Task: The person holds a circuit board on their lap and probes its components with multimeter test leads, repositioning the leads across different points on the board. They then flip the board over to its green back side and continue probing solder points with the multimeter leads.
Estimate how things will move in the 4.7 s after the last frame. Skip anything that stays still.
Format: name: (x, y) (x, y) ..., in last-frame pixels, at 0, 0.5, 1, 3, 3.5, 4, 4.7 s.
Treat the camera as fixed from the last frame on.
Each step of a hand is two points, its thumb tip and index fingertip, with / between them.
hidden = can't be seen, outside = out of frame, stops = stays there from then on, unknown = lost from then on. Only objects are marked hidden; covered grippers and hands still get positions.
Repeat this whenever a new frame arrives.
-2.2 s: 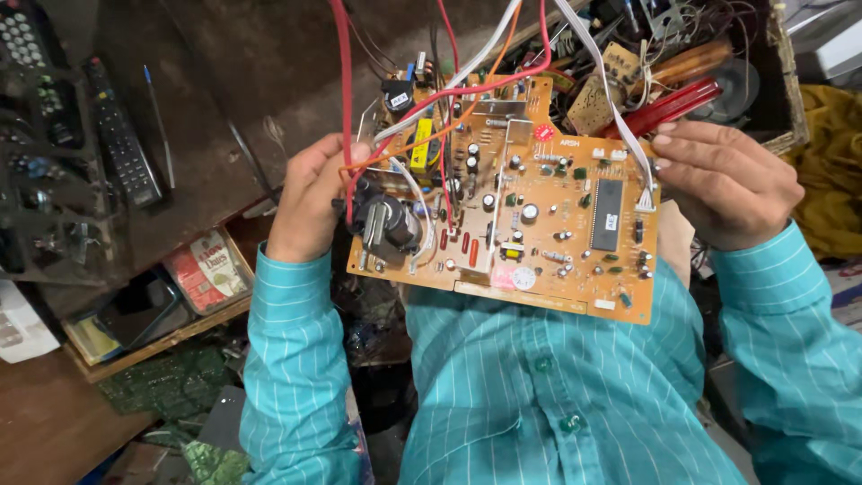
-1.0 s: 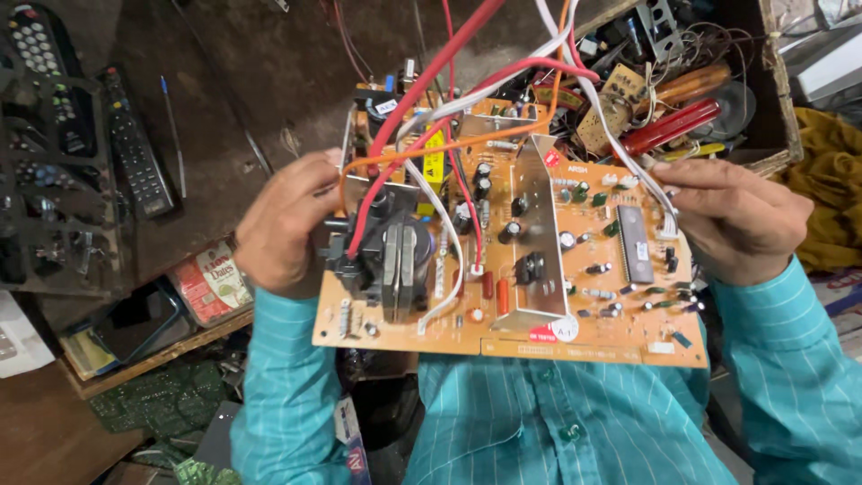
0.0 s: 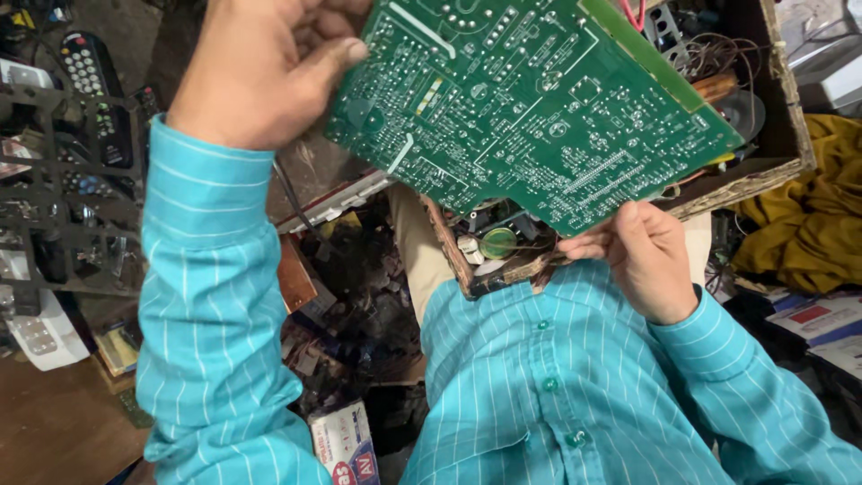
circuit board with green back: (519, 101) (532, 100) (539, 86) (510, 117) (515, 118) (512, 103) (521, 108)
left hand: (361, 48)/(367, 17) (391, 35)/(395, 5) (347, 90)/(303, 54) (412, 206)/(451, 157) (417, 186)/(457, 139) (400, 184)/(460, 136) (402, 190)/(470, 142)

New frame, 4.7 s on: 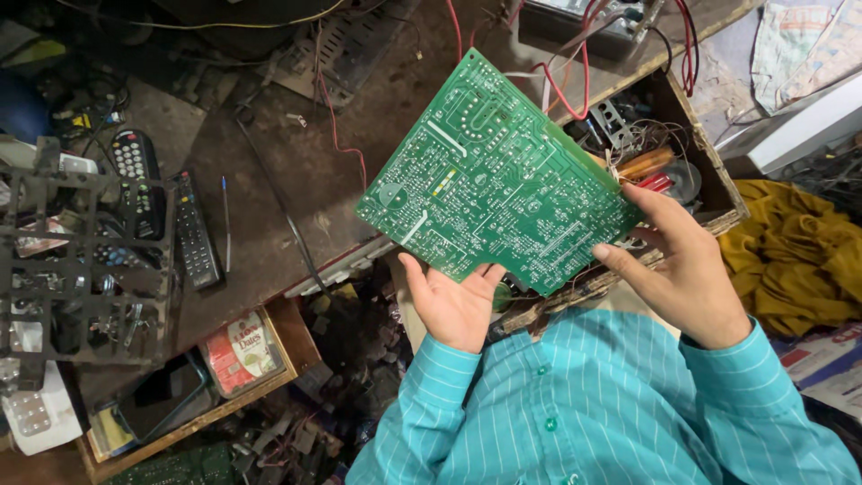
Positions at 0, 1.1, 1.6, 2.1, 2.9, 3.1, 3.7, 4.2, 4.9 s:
circuit board with green back: (496, 182) (494, 176) (492, 178) (492, 177) (494, 188) (496, 190) (484, 192) stops
left hand: (398, 253)/(455, 212) (404, 265)/(452, 216) (404, 267)/(451, 217) (406, 265)/(451, 216) (402, 270)/(455, 218) (400, 268)/(451, 216) (386, 271)/(444, 216) (384, 267)/(434, 214) (388, 265)/(441, 212)
right hand: (599, 253)/(621, 187) (599, 233)/(626, 173) (593, 233)/(619, 174) (595, 233)/(622, 174) (624, 260)/(593, 267) (606, 263)/(583, 270) (580, 277)/(594, 259) (534, 288)/(550, 232) (528, 285)/(542, 235)

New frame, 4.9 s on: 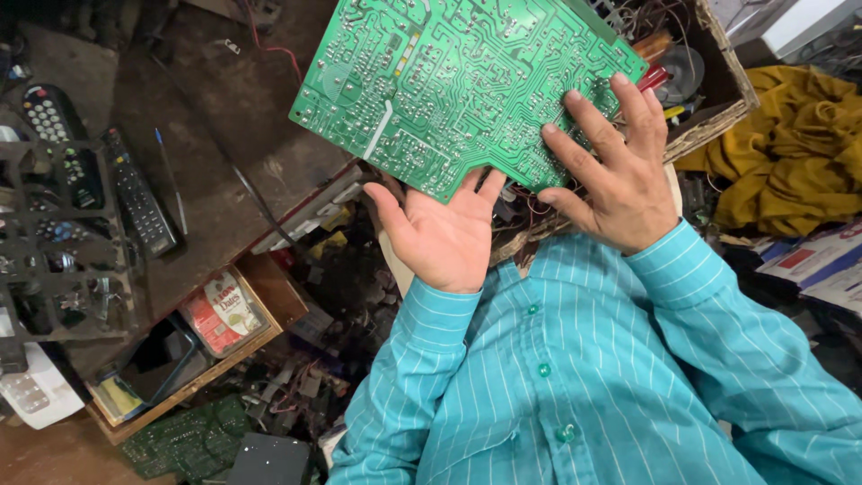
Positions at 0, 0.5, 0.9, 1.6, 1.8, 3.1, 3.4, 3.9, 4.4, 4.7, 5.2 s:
circuit board with green back: (465, 84) (461, 80) (463, 77) (459, 74) (463, 70) (464, 68) (463, 69) (459, 66) stops
right hand: (537, 196)/(549, 131) (535, 195)/(550, 130) (548, 196)/(570, 127) (492, 175)/(497, 94) (469, 164)/(474, 76) (480, 153)/(495, 50) (471, 159)/(478, 70) (466, 162)/(476, 70) (472, 161)/(484, 67) (459, 163)/(473, 66) (454, 166)/(465, 78)

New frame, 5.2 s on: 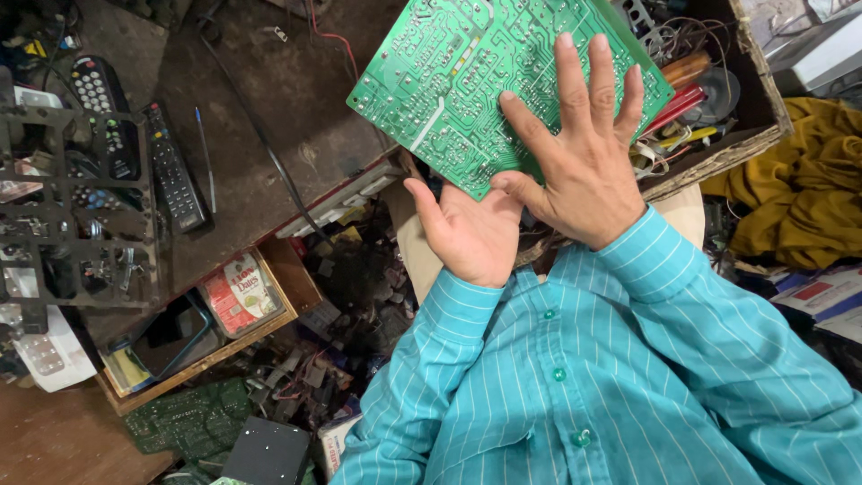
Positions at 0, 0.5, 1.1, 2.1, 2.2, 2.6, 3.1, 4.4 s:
circuit board with green back: (506, 81) (509, 83) (511, 87) (521, 78) (521, 76) (534, 70) (534, 66) (534, 61)
left hand: (403, 184)/(467, 128) (403, 185)/(464, 124) (401, 180)/(474, 114) (398, 184)/(472, 119) (399, 182)/(473, 116) (405, 173)/(479, 107) (409, 169)/(477, 108) (395, 65)/(371, 84)
right hand: (489, 179)/(508, 97) (477, 198)/(490, 110) (472, 231)/(471, 155) (676, 140)/(694, 108) (678, 139)/(674, 118) (673, 119)/(651, 128) (673, 109)/(636, 122) (672, 110)/(638, 122)

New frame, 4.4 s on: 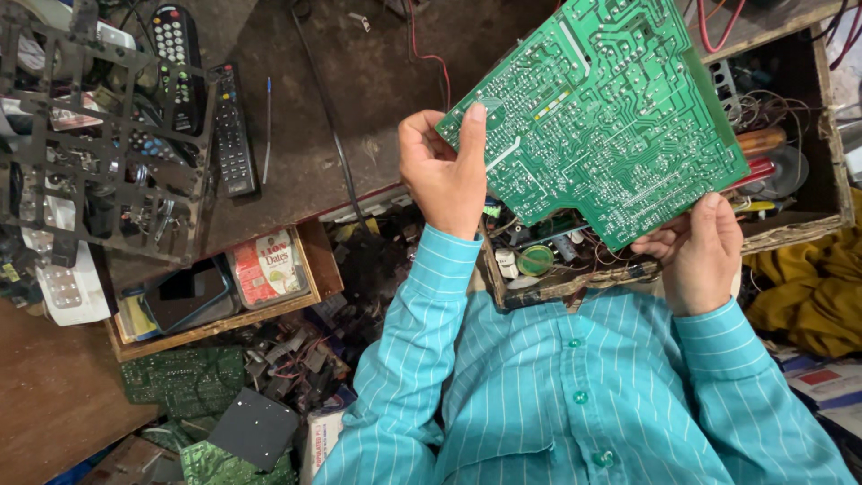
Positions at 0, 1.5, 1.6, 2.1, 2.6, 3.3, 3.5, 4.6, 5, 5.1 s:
circuit board with green back: (599, 128) (598, 123) (598, 122) (595, 122) (596, 120) (587, 112) (591, 104) (579, 149) (573, 150) (571, 151)
left hand: (476, 110)/(450, 120) (442, 113)/(449, 89) (443, 115)/(450, 91) (437, 115)/(447, 92) (438, 112)/(450, 90) (419, 104)/(436, 82) (415, 106)/(431, 83) (436, 138)/(442, 122) (435, 142)/(429, 125) (434, 143)/(426, 127)
right hand: (715, 194)/(680, 197) (711, 192)/(675, 195) (710, 192)/(676, 195) (706, 192)/(673, 195) (707, 192)/(670, 195) (718, 184)/(682, 188) (755, 180)/(705, 175) unknown

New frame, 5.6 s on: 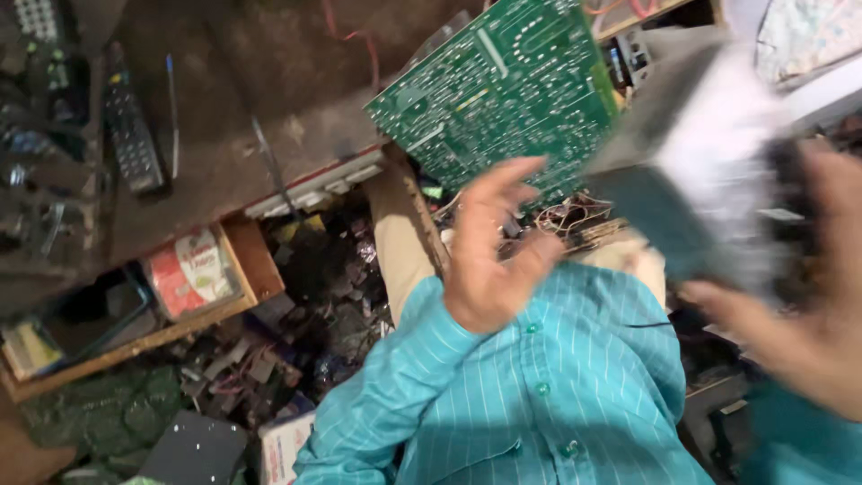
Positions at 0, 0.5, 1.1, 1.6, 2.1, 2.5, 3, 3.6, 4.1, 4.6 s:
gray analog multimeter: (694, 162) (452, 173) (408, 179) (320, 109) (315, 114) (330, 109) stops
test probe with red lead: hidden (487, 197) hidden hidden hidden (495, 175) (396, 143) (402, 121) stops
test probe with black lead: hidden (472, 198) hidden hidden hidden (511, 142) (521, 107) (474, 108) (471, 102) (466, 107)
left hand: (527, 239)/(492, 159) (434, 234)/(419, 171) (370, 218)/(346, 160) (274, 107)/(269, 93) (284, 124)/(246, 108) (510, 213)/(517, 174) (408, 156)/(389, 150) (411, 133)/(394, 119) stops
right hand: (638, 276)/(746, 157) (488, 244)/(489, 181) (666, 207)/(660, 203) (785, 301)/(771, 306) (788, 240)/(757, 253) (538, 183)/(521, 193) (547, 138)/(526, 98) (487, 123)/(496, 112) (479, 114)/(494, 109) (472, 116)/(486, 116)

